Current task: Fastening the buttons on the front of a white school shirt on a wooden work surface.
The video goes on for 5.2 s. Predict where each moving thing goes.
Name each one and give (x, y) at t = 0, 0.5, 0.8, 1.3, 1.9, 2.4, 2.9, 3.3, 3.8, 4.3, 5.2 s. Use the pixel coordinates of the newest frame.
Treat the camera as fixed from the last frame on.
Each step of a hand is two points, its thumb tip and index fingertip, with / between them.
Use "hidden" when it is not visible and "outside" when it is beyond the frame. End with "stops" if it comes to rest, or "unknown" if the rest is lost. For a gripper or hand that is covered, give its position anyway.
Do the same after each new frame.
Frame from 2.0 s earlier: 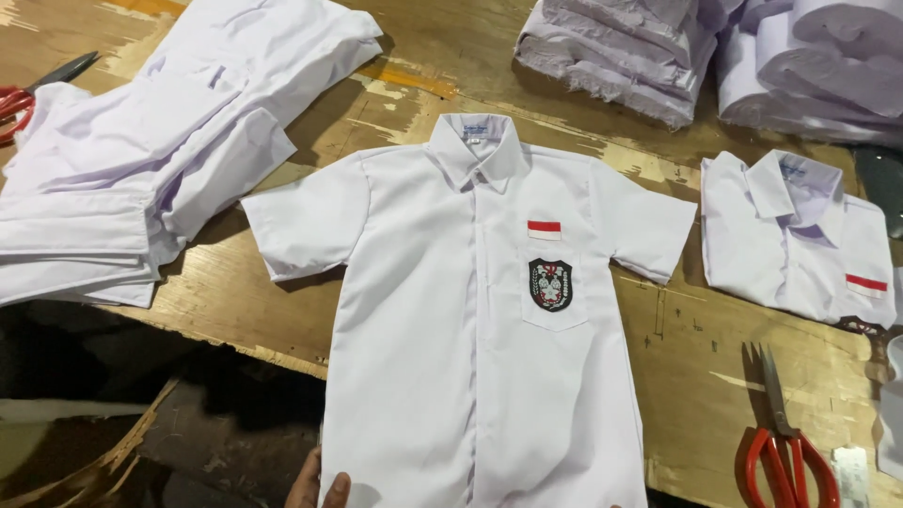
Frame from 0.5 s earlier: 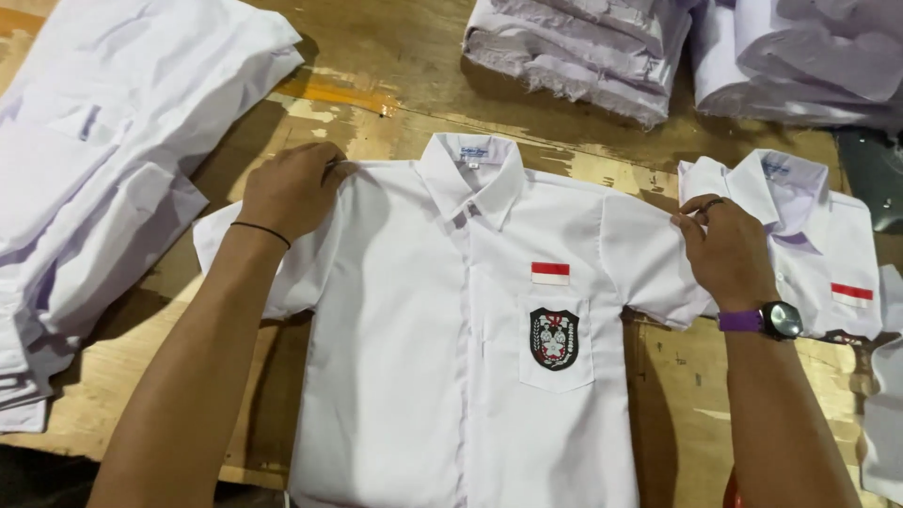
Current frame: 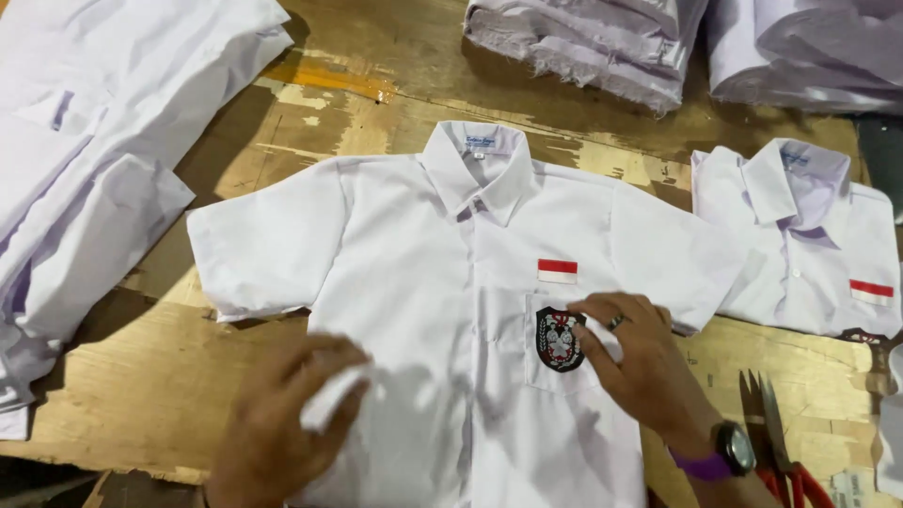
white short-sleeved school shirt: (474, 353) (481, 333) (480, 335) (485, 331) (482, 344) (472, 357) (470, 366) (470, 345) (479, 333) stops
left hand: (364, 381)/(367, 357) outside/(397, 471) (450, 506)/(435, 481) outside/(415, 480) outside outside unknown
right hand: (579, 333)/(569, 309) (479, 202)/(470, 176) (473, 203)/(476, 186) (479, 178)/(479, 171) outside outside outside (470, 273)/(491, 269) (488, 264)/(494, 264) (481, 259)/(497, 259) (494, 255)/(488, 250)

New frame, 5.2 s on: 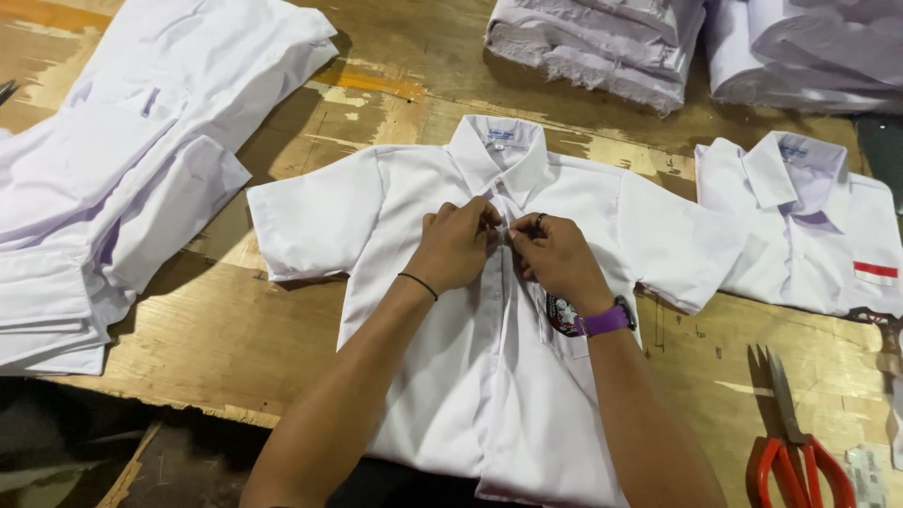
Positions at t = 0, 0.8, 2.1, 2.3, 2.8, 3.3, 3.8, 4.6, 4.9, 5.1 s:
left hand: (484, 234)/(496, 228) (490, 232)/(496, 227) (489, 231)/(499, 228) (492, 230)/(501, 227) (491, 234)/(497, 215) (493, 234)/(502, 215) (490, 233)/(490, 212) (498, 235)/(479, 205) (493, 238)/(488, 213) (488, 238)/(487, 214)
right hand: (513, 234)/(508, 232) (510, 247)/(507, 236) (512, 244)/(511, 234) (512, 243)/(510, 236) (511, 247)/(509, 237) (510, 246)/(508, 238) (503, 246)/(510, 238) (504, 248)/(509, 244) stops

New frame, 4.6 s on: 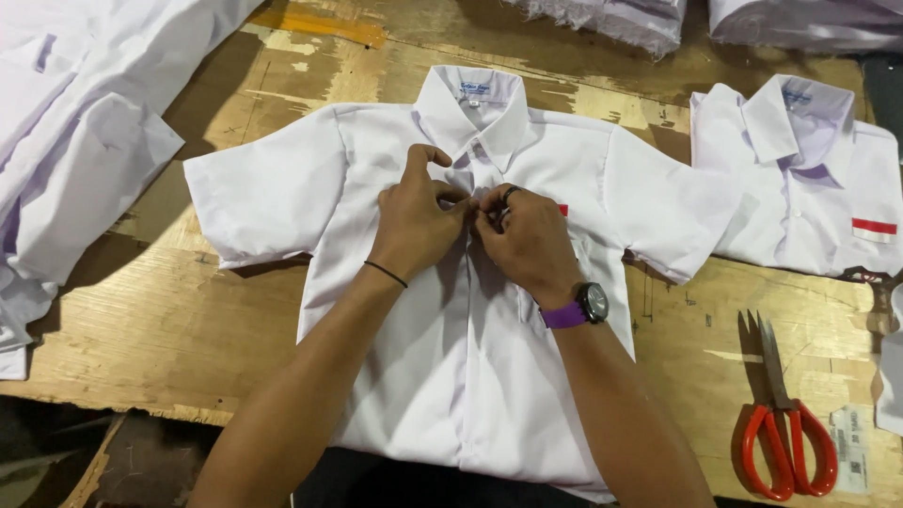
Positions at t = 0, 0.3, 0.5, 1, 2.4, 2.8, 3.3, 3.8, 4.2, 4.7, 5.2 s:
left hand: (471, 202)/(448, 170) (465, 207)/(458, 178) (460, 207)/(457, 179) (461, 204)/(459, 181) (462, 214)/(462, 178) (465, 209)/(452, 173) (462, 217)/(459, 185) (470, 240)/(447, 198) (468, 233)/(451, 236) (471, 247)/(461, 207) (463, 222)/(456, 198)
right hand: (478, 217)/(483, 212) (484, 219)/(487, 218) (486, 220)/(486, 219) (484, 221)/(490, 215) (483, 221)/(477, 206) (485, 220)/(480, 204) (485, 216)/(484, 200) (500, 164)/(494, 143) (464, 138)/(480, 136) (461, 134)/(476, 131) (523, 130)/(518, 117)

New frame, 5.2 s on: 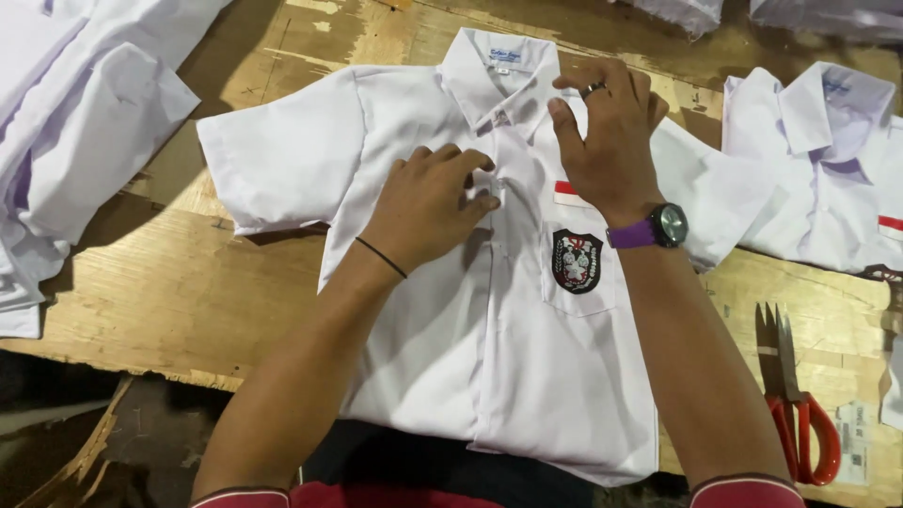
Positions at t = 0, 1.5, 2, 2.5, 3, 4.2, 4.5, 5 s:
left hand: (489, 200)/(483, 175) (490, 56)/(469, 19) (469, 21)/(435, 15) (460, 227)/(472, 219) (475, 238)/(494, 220) (487, 228)/(493, 236) (483, 235)/(494, 226) (485, 235)/(499, 224)
right hand: (558, 106)/(554, 92) (536, 30)/(549, 41) (557, 32)/(563, 44) (493, 245)/(511, 249) (513, 249)/(509, 245) (509, 243)/(505, 239) (510, 241)/(506, 238) (508, 243)/(499, 228)

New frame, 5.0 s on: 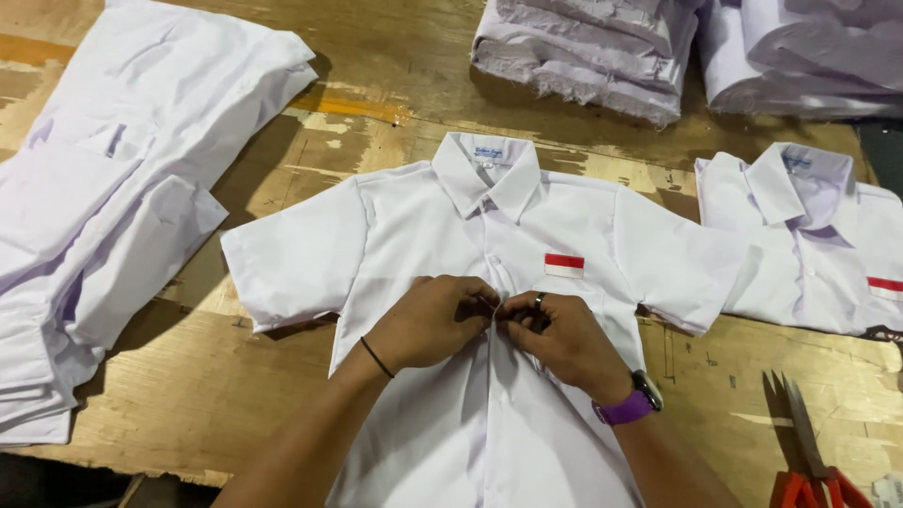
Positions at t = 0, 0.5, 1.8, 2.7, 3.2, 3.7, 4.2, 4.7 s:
left hand: (482, 321)/(495, 309) (477, 325)/(493, 315) (485, 332)/(496, 313) (478, 333)/(492, 315) (477, 330)/(492, 318) (485, 330)/(489, 319) (486, 329)/(484, 320) (483, 329)/(477, 335)
right hand: (505, 325)/(496, 312) (513, 329)/(505, 317) (512, 331)/(509, 310) (521, 326)/(511, 329) (519, 333)/(506, 314) (518, 337)/(503, 319) (512, 339)/(505, 321) (521, 338)/(506, 317)

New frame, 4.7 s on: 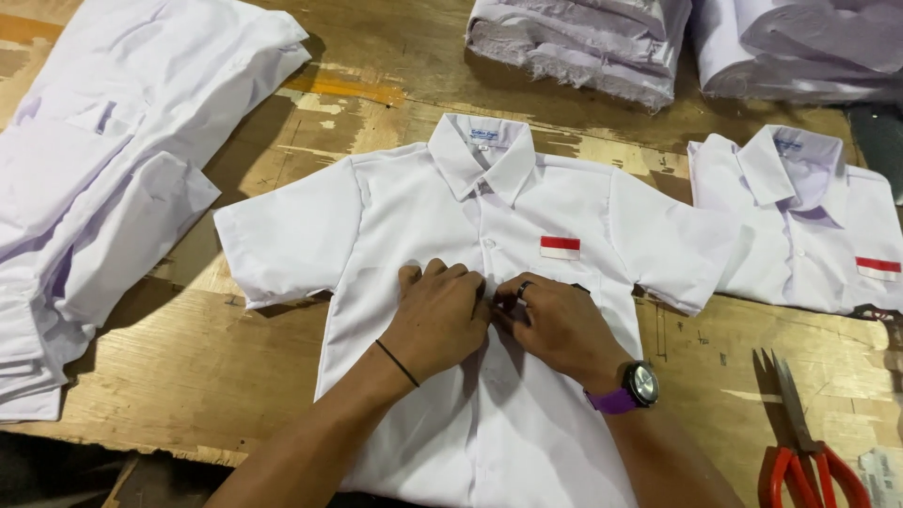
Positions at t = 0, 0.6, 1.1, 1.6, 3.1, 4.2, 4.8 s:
left hand: (477, 307)/(470, 314) (470, 308)/(470, 313) (476, 308)/(474, 309) (467, 308)/(473, 306) (460, 314)/(482, 297) (475, 307)/(486, 302) (480, 304)/(484, 303)
right hand: (515, 317)/(500, 296) (515, 320)/(499, 295) (514, 318)/(500, 301) (509, 319)/(499, 298) (491, 309)/(509, 303) (510, 313)/(506, 307) (506, 310)/(518, 309)

